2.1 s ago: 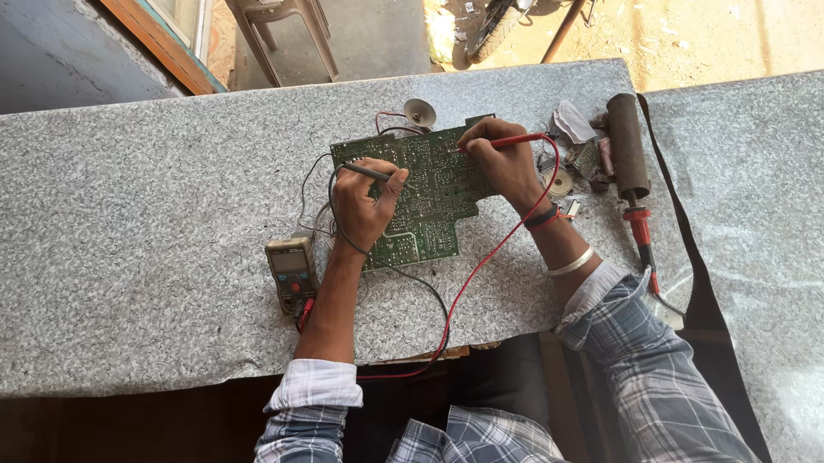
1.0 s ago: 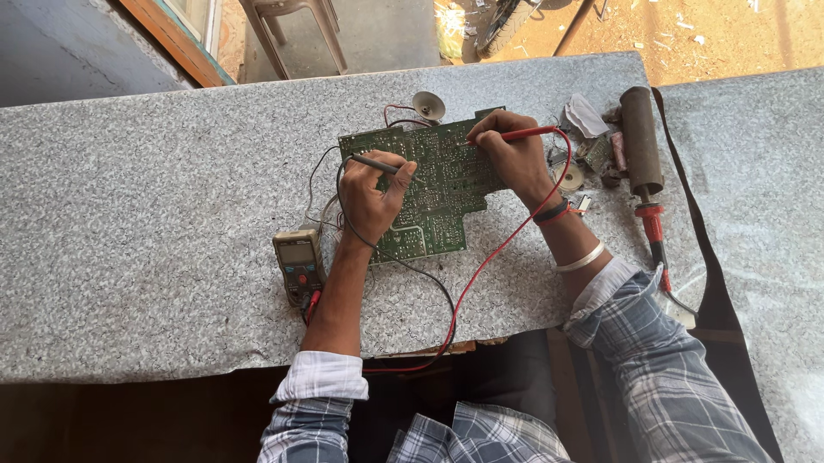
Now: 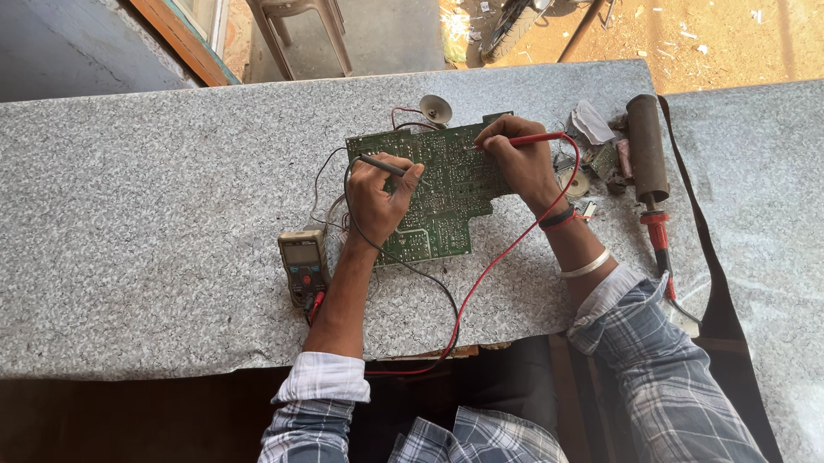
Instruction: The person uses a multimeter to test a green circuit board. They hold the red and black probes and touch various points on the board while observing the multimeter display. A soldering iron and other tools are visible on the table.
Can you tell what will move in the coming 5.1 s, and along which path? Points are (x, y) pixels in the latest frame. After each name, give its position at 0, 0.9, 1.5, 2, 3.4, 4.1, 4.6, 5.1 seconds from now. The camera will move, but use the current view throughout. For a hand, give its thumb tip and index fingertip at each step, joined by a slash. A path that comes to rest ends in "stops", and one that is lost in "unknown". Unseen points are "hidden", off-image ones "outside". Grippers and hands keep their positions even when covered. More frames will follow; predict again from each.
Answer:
black multimeter probe: (390, 167) (388, 167) (387, 167) (388, 167) (410, 182) (422, 206) stops
left hand: (424, 167)/(414, 174) (423, 167)/(412, 174) (423, 167)/(414, 173) (423, 166)/(415, 174) (437, 175)/(429, 178) (455, 194)/(452, 182) (450, 189)/(450, 175) (451, 189)/(451, 175)

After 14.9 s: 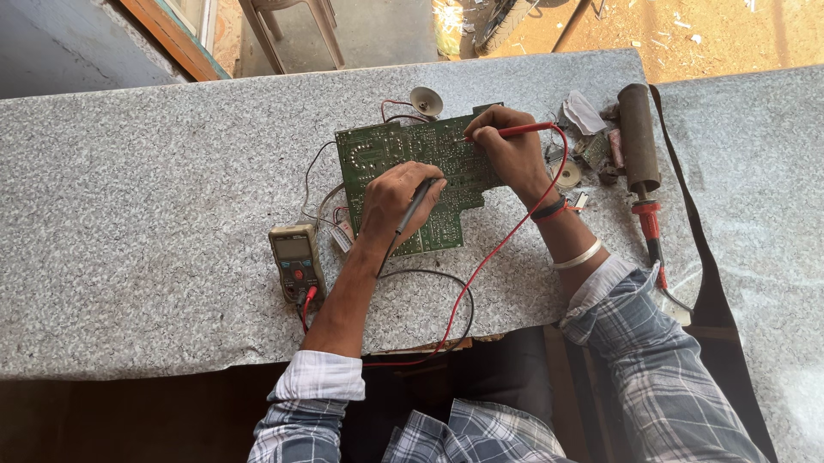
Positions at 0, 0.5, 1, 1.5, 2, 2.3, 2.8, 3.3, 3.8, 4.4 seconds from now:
right hand: (479, 130)/(466, 133) (478, 129)/(466, 132) (478, 130)/(466, 132) (479, 128)/(467, 131) (481, 127)/(470, 131) (482, 128)/(469, 131) (484, 128)/(472, 131) (489, 122)/(476, 126) stops

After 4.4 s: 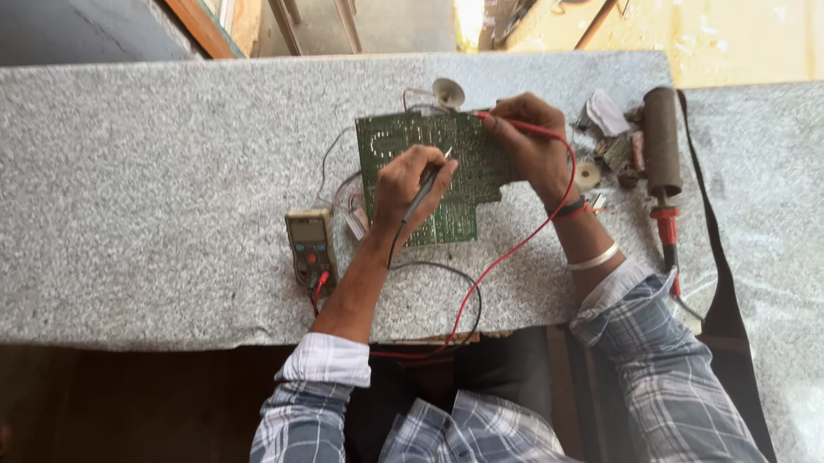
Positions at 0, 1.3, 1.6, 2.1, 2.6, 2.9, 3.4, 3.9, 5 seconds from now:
red multimeter probe: (524, 126) (521, 129) (521, 129) (514, 122) (551, 101) (569, 103) (549, 114) stops
black multimeter probe: (422, 193) (401, 152) (404, 152) (412, 160) (397, 154) stops
left hand: (455, 164)/(441, 165) (433, 154)/(432, 151) (437, 154)/(436, 157) (438, 154)/(435, 148) (430, 147)/(427, 142) stops
right hand: (488, 122)/(492, 116) (484, 118)/(489, 113) (487, 118)/(491, 113) (494, 117)/(492, 105) (537, 94)/(534, 72) (564, 80)/(550, 70) (529, 91)/(500, 91) (508, 104)/(490, 100) (507, 106)/(491, 98)

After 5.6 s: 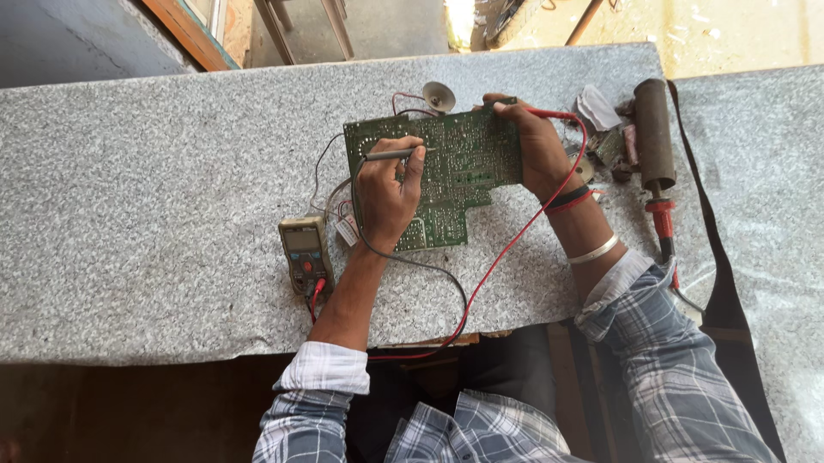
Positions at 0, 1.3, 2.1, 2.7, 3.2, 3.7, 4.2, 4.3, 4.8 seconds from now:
red multimeter probe: (536, 112) (542, 110) (561, 112) (528, 131) (518, 130) (520, 128) stops
black multimeter probe: (393, 154) (398, 157) (397, 156) (401, 156) (403, 156) (397, 155) (333, 147) (335, 145) (344, 142)
left hand: (423, 149)/(420, 144) (428, 152)/(424, 147) (430, 150)/(426, 151) (433, 151)/(429, 151) (435, 152)/(429, 152) (426, 151)/(423, 148) (361, 129)/(367, 129) (364, 127)/(369, 127) (373, 127)/(378, 126)
right hand: (499, 104)/(483, 97) (514, 96)/(495, 84) (560, 80)/(521, 77) (489, 123)/(487, 121) (478, 123)/(477, 118) (480, 121)/(479, 116) stops

